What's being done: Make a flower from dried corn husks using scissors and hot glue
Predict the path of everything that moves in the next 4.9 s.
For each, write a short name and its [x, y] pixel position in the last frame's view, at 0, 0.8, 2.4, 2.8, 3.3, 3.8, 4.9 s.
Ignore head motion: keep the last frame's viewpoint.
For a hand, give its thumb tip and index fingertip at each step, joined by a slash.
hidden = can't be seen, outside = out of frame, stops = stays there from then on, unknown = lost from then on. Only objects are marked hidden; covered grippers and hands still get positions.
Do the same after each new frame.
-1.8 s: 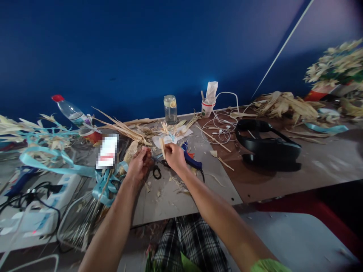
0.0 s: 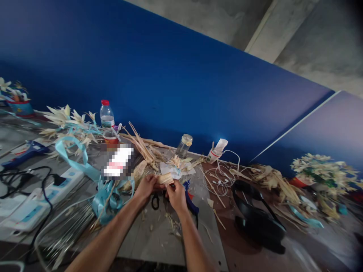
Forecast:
flat piece of dried corn husk: [165, 179] [165, 174] [163, 173] [162, 175] [169, 183] [173, 180] [174, 180]
black-handled scissors: [155, 199] [158, 197] [177, 183] [176, 185] [182, 179] [189, 178] [190, 180]
left hand: [160, 175]/[157, 178] [161, 171]/[158, 173] [155, 167]/[154, 173] [156, 169]/[155, 172] [164, 174]/[162, 179] [170, 178]/[166, 180] [170, 179]/[170, 172]
right hand: [168, 185]/[167, 186] [160, 203]/[166, 191] [172, 186]/[171, 181] [171, 192]/[170, 188] [174, 184]/[178, 177] [181, 181]/[184, 176] [183, 180]/[186, 177]

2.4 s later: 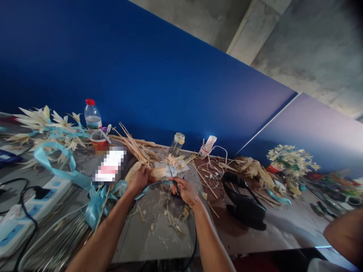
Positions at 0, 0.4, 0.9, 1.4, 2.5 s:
flat piece of dried corn husk: [159, 173] [158, 175] [167, 182] [170, 178] [170, 179]
black-handled scissors: [174, 181] [173, 184] [178, 177] [185, 175] [186, 177]
left hand: [151, 168]/[150, 174] [152, 169]/[151, 173] [160, 174]/[159, 179] [167, 177]/[163, 180] [168, 178]/[166, 172]
right hand: [170, 184]/[168, 180] [170, 191]/[167, 187] [171, 183]/[174, 175] [178, 179]/[180, 174] [179, 178]/[182, 175]

